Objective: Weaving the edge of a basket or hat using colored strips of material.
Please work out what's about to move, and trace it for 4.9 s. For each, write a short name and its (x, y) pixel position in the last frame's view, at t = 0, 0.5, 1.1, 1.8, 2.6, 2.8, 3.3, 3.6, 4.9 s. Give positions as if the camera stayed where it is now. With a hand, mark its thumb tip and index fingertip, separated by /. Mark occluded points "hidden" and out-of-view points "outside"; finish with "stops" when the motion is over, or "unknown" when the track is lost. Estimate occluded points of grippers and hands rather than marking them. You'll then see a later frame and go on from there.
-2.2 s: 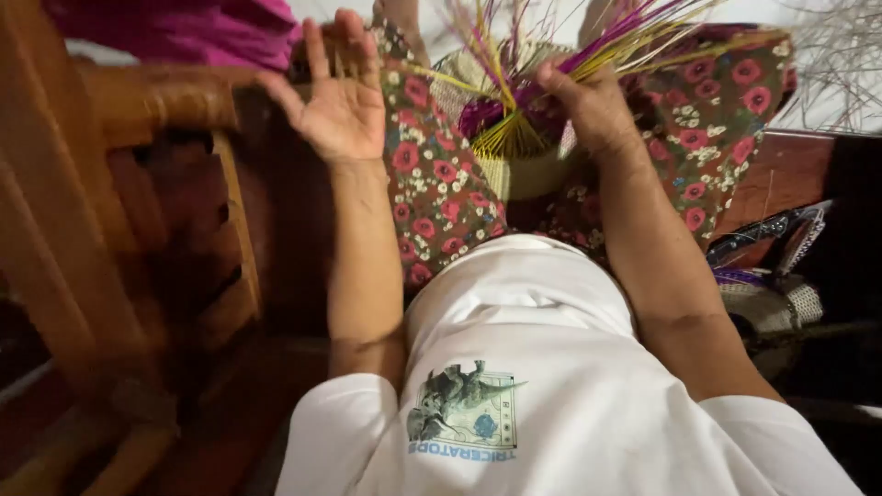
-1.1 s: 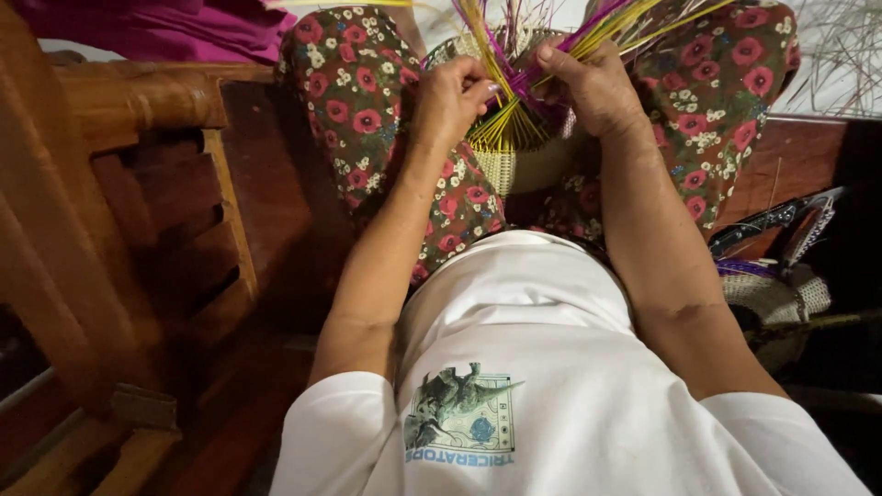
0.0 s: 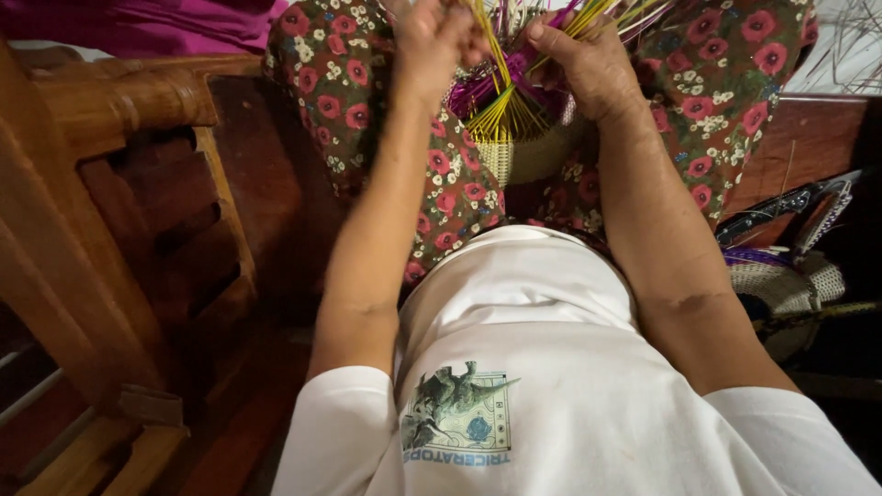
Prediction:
left hand: (464, 14)/outside (465, 78)/(463, 78) (489, 57)/(494, 61) (500, 49)/(504, 47) (494, 60)/(501, 48) (502, 64)/(503, 57) (499, 61)/(503, 56) (497, 59)/(500, 48) (479, 95)/(468, 68)
right hand: (529, 28)/(534, 34) (529, 28)/(540, 28) (532, 28)/(534, 38) (525, 37)/(534, 41) (523, 46)/(527, 34) (520, 73)/(522, 50) (511, 51)/(517, 59) (509, 49)/(512, 52) (515, 41)/(518, 46)

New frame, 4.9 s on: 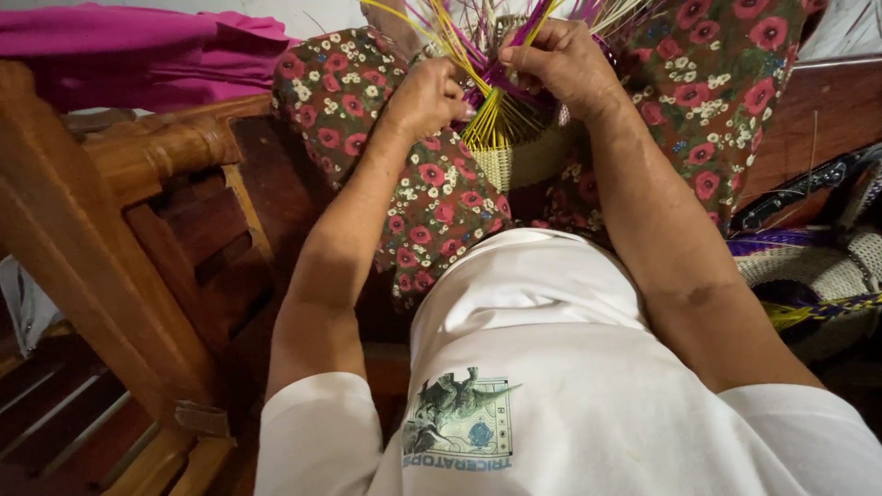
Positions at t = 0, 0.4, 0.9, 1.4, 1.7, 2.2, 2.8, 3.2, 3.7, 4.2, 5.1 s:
left hand: (474, 107)/(461, 82) (495, 90)/(494, 64) (476, 115)/(474, 106) (449, 103)/(458, 95) (464, 95)/(441, 64) (464, 59)/(463, 26) outside (466, 83)/(463, 67) (407, 48)/(418, 39) outside (332, 52)/(320, 46)
right hand: (500, 52)/(503, 56) (498, 57)/(501, 57) (507, 42)/(511, 50) (506, 42)/(513, 58) (507, 70)/(513, 79) (512, 64)/(519, 79) (508, 63)/(518, 80) (503, 67)/(517, 77) (506, 66)/(510, 79) (502, 112)/(500, 111) (500, 55)/(505, 67)

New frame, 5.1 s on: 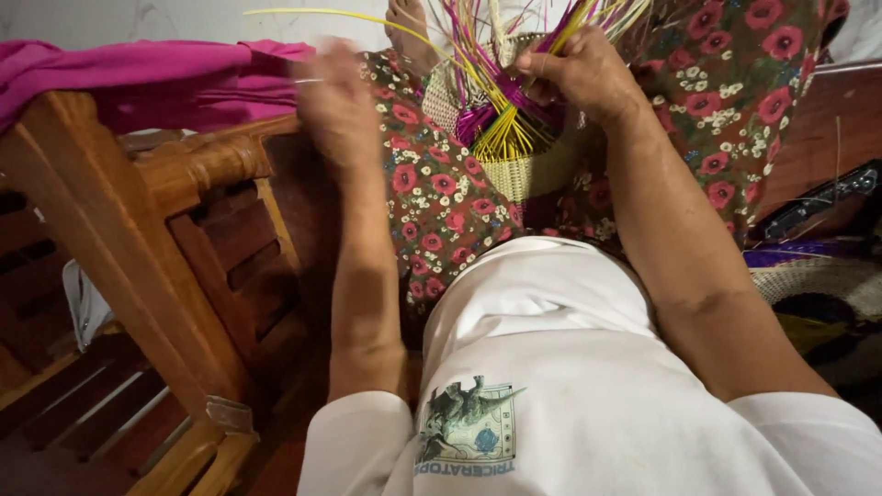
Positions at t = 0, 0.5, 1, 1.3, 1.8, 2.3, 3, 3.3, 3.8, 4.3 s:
left hand: (354, 64)/(343, 58) (480, 138)/(482, 126) (473, 136)/(469, 131) (478, 135)/(479, 126) (483, 136)/(479, 141) (511, 105)/(512, 108) (498, 112)/(498, 107) (497, 109)/(494, 106) (500, 101)/(500, 99) (437, 85)/(437, 71)
right hand: (515, 61)/(520, 72) (516, 59)/(522, 69) (515, 58)/(522, 68) (517, 58)/(521, 69) (511, 64)/(521, 73) (513, 63)/(518, 72) (517, 72)/(521, 75) (519, 66)/(545, 86) (523, 57)/(542, 80) (522, 50)/(522, 74)

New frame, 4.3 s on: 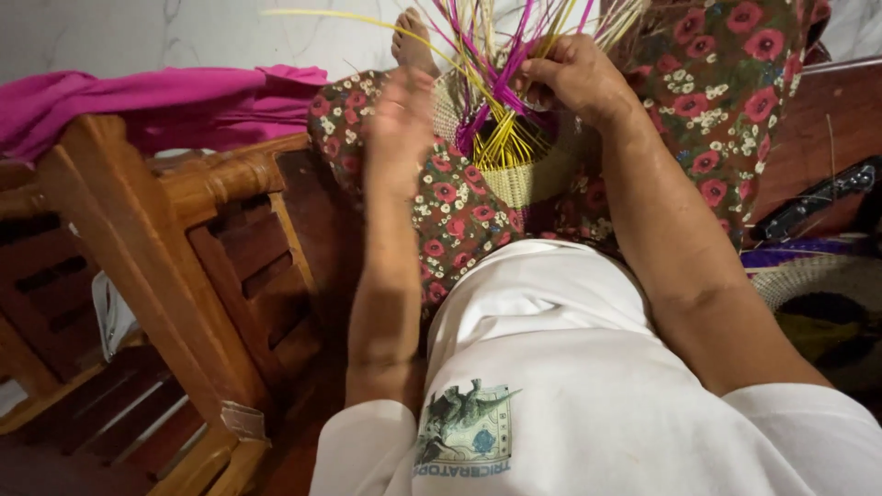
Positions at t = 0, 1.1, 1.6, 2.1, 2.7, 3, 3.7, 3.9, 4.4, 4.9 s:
left hand: (434, 99)/(434, 86) (502, 13)/outside unknown
right hand: (517, 64)/(518, 86) (517, 82)/(518, 86) (525, 87)/(526, 98) (512, 71)/(525, 87) (519, 72)/(518, 78) (522, 56)/(525, 64) (516, 80)/(524, 100) (529, 82)/(534, 91) (501, 74)/(506, 87) (479, 38)/(483, 65)

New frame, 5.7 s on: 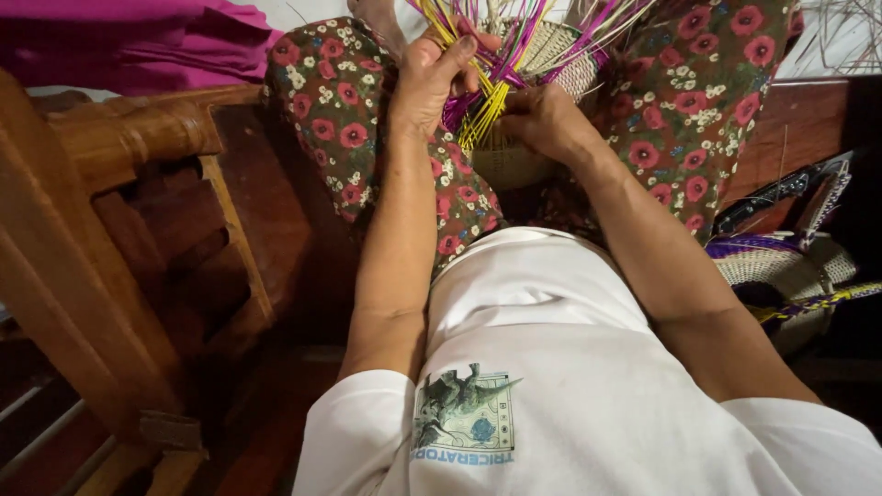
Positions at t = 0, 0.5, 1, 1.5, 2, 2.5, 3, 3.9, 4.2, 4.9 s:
woven straw basket with yellow and magenta strands: (513, 103) (510, 103) (502, 105) (496, 104) (499, 106) (497, 106) (500, 106) (500, 101) (494, 107) (500, 108)
left hand: (477, 40)/(488, 45) (506, 59)/(487, 68) (501, 57)/(494, 55) (499, 79)/(473, 81) (490, 73)/(471, 79) (492, 73)/(490, 67) (491, 70)/(474, 71) (482, 62)/(472, 92) (484, 79)/(481, 89) (491, 73)/(494, 62)
right hand: (496, 125)/(499, 128) (502, 116)/(502, 117) (504, 62)/(505, 72) (507, 32)/(524, 62) (511, 68)/(509, 78) (513, 59)/(511, 66) (495, 61)/(497, 66) (500, 45)/(502, 63) (497, 42)/(508, 63) (505, 46)/(508, 64)

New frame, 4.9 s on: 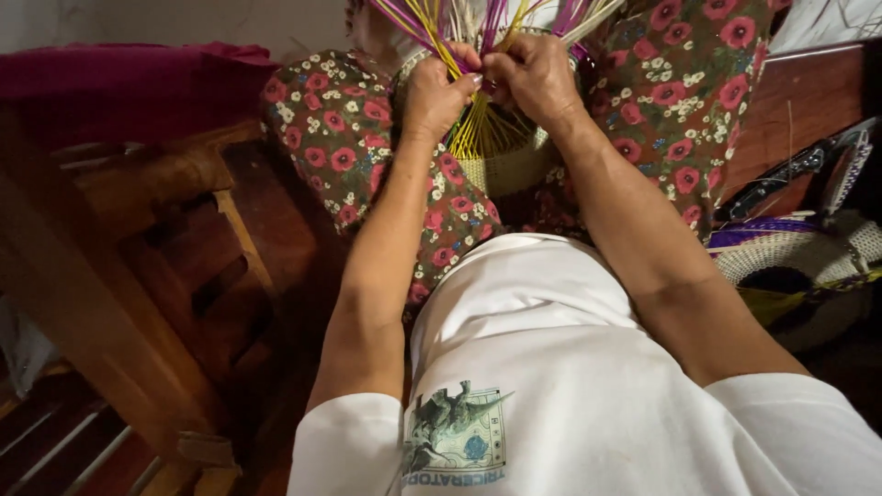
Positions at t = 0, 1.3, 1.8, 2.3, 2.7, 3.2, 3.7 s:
left hand: (477, 79)/(479, 69) (478, 84)/(479, 76) (476, 84)/(487, 74) (485, 84)/(486, 77) (496, 92)/(485, 77) (491, 95)/(477, 76) (485, 97)/(475, 84)
right hand: (487, 52)/(492, 69) (482, 79)/(498, 87) (460, 153)/(462, 154) (449, 180)/(451, 178) (506, 94)/(486, 85) (488, 79)/(491, 79) (512, 67)/(514, 67)

